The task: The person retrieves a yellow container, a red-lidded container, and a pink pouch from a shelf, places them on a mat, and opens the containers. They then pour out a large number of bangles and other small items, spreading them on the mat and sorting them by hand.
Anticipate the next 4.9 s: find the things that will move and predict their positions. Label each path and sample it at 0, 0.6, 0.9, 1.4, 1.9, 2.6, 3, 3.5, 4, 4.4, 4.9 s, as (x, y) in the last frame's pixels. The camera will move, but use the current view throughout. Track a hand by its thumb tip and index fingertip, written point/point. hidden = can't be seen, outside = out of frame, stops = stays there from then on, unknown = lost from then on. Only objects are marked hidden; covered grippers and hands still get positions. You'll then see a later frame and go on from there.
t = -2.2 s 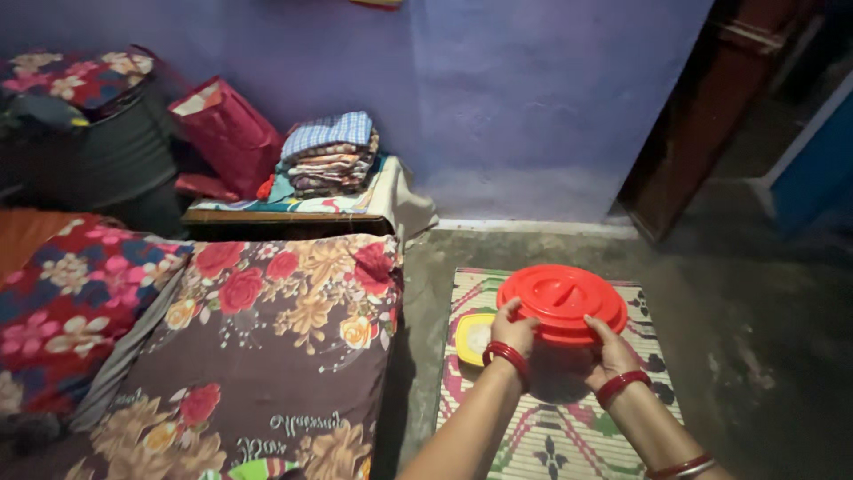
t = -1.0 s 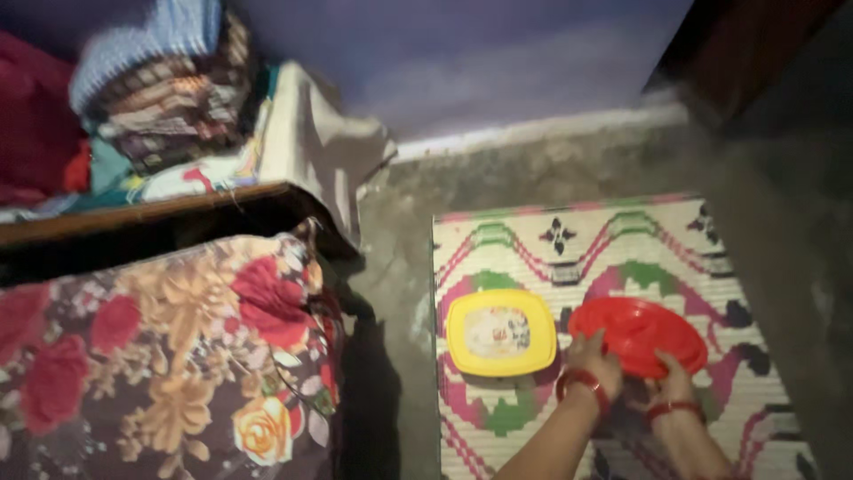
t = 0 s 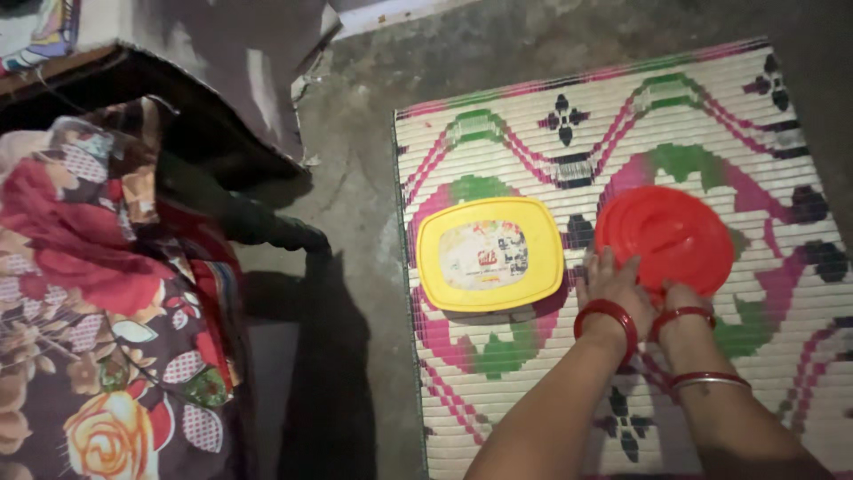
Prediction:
red-lidded round container: (660, 244) (687, 263) stops
left hand: (647, 293)/(634, 253) (627, 292)/(597, 231) (543, 359)/(493, 239) unknown
right hand: (660, 277)/(661, 278) (674, 279)/(757, 224) (637, 289)/(740, 181) outside/(418, 309) unknown

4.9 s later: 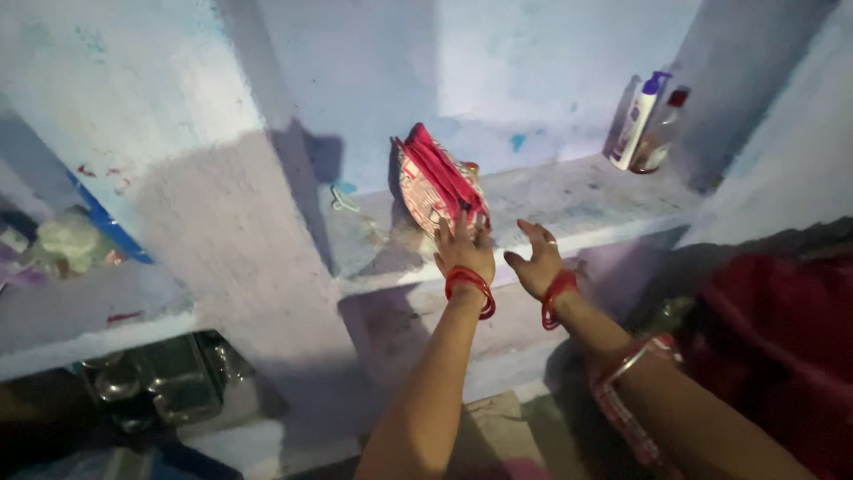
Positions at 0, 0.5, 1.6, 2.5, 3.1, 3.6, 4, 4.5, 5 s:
pink patterned zip pouch: (441, 187) (444, 187) (652, 240) outside hidden hidden hidden hidden hidden
left hand: (486, 230)/(462, 209) (464, 212)/(430, 196) (697, 302)/(677, 250) outside unknown
right hand: (508, 256)/(523, 220) (465, 201)/(487, 182) (723, 260)/(712, 263) unknown

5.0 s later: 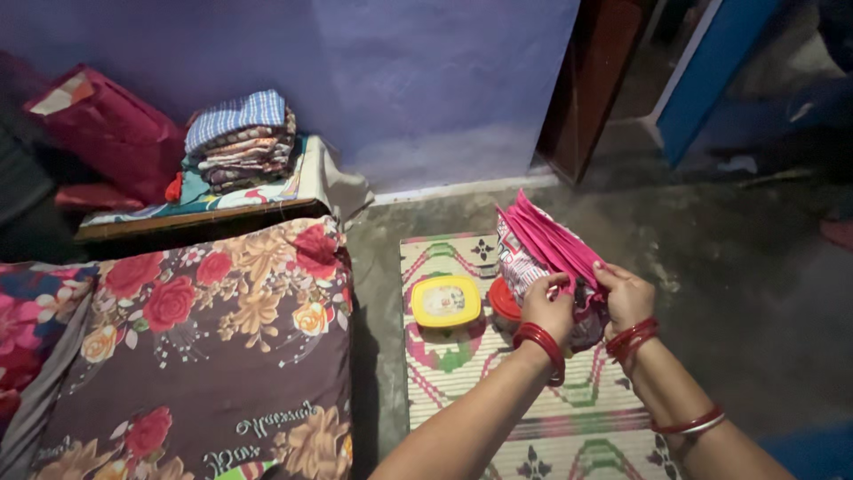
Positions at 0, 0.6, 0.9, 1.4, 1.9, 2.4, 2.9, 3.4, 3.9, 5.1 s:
pink patterned zip pouch: (548, 264) (526, 195) (517, 178) (513, 177) (524, 216) (474, 274) (456, 272) (454, 279) (459, 282) (465, 287)
left hand: (568, 289)/(564, 278) (540, 214)/(539, 203) (527, 197)/(524, 189) (518, 192)/(506, 192) (530, 230)/(521, 238) (488, 283)/(477, 284) (470, 287)/(461, 280) (470, 296)/(460, 285) (467, 309)/(456, 302) (463, 323)/(457, 325)
right hand: (596, 266)/(596, 260) (565, 192)/(567, 189) (550, 178)/(552, 175) (543, 168)/(543, 167) (553, 211)/(550, 211) (500, 275)/(497, 275) (478, 282)/(476, 283) (475, 283)/(472, 280) (479, 301)/(479, 287) (484, 301)/(489, 283)

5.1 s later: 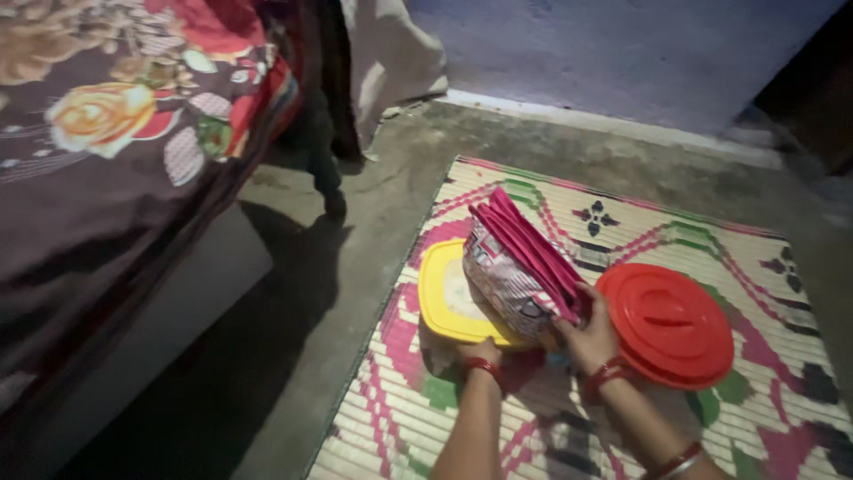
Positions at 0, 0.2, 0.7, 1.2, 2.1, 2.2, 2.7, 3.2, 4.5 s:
yellow-lidded rectangular container: (485, 295) (484, 327) (478, 369) (475, 356) stops
pink patterned zip pouch: (524, 271) (520, 304) (517, 352) (496, 405) (496, 361) (497, 348) (507, 340) (507, 344) (457, 330)
left hand: (497, 342)/(487, 341) (500, 379)/(492, 377) (492, 413)/(460, 400) (534, 429)/(509, 371) (522, 398)/(512, 341) (519, 390)/(513, 341) (510, 366)/(518, 341) (506, 357)/(512, 349) (462, 336)/(429, 320)
right hand: (556, 318)/(583, 285) (563, 346)/(585, 310) (571, 394)/(587, 353) (552, 404)/(562, 352) (536, 404)/(554, 342) (537, 404)/(553, 343) (540, 397)/(548, 341) (552, 419)/(546, 361) (511, 361)/(500, 357)

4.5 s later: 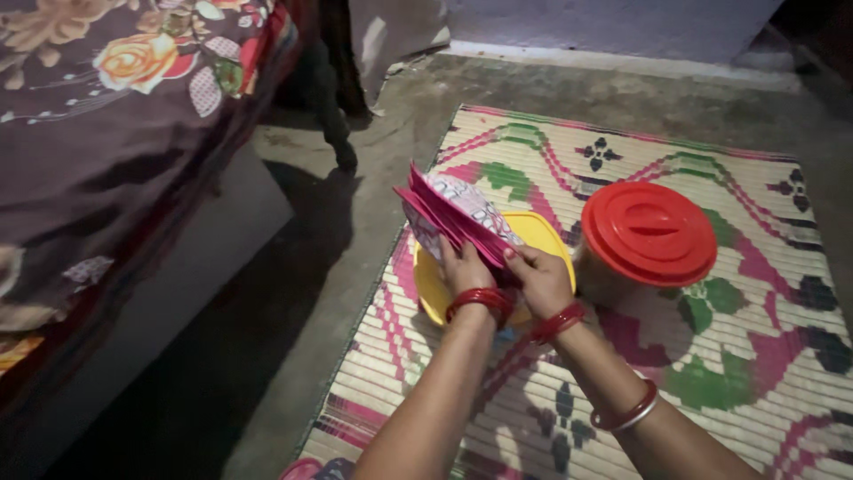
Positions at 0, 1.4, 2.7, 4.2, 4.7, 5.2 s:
red-lidded round container: (641, 244) (641, 244) (640, 259) (652, 270) (647, 274) (697, 276)
pink patterned zip pouch: (461, 229) (374, 299) stops
left hand: (467, 241)/(440, 233) (492, 298)/(461, 268) (638, 296)/(629, 276) (621, 277)/(571, 252) (617, 277)/(567, 251) (637, 290)/(598, 251)
right hand: (508, 252)/(500, 253) (520, 283)/(518, 278) (665, 285)/(649, 282) (700, 284)/(707, 274) (695, 289)/(708, 283) (755, 294)/(760, 291)

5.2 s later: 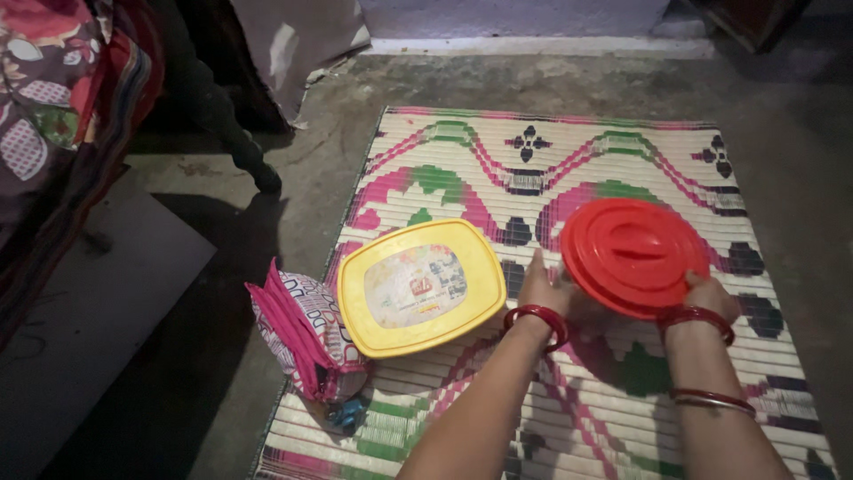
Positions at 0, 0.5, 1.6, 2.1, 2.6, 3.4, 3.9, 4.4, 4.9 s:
red-lidded round container: (629, 263) (616, 255) (622, 260) (619, 262) (611, 283) (622, 292) (618, 308) (616, 298) (590, 275)
left hand: (572, 285)/(531, 247) (481, 292)/(444, 263) (583, 303)/(553, 255) (589, 284)/(549, 252) (563, 253)/(534, 243) (583, 272)/(585, 259) (587, 301)/(597, 282) (586, 258)/(582, 243) (554, 237)/(531, 232)
right hand: (688, 272)/(694, 266) (562, 265)/(585, 239) (580, 246)/(605, 220) (601, 213)/(636, 200) (577, 221)/(593, 222) (630, 316)/(569, 244) (630, 270)/(600, 251) (622, 281)/(600, 227) (613, 242)/(630, 232)

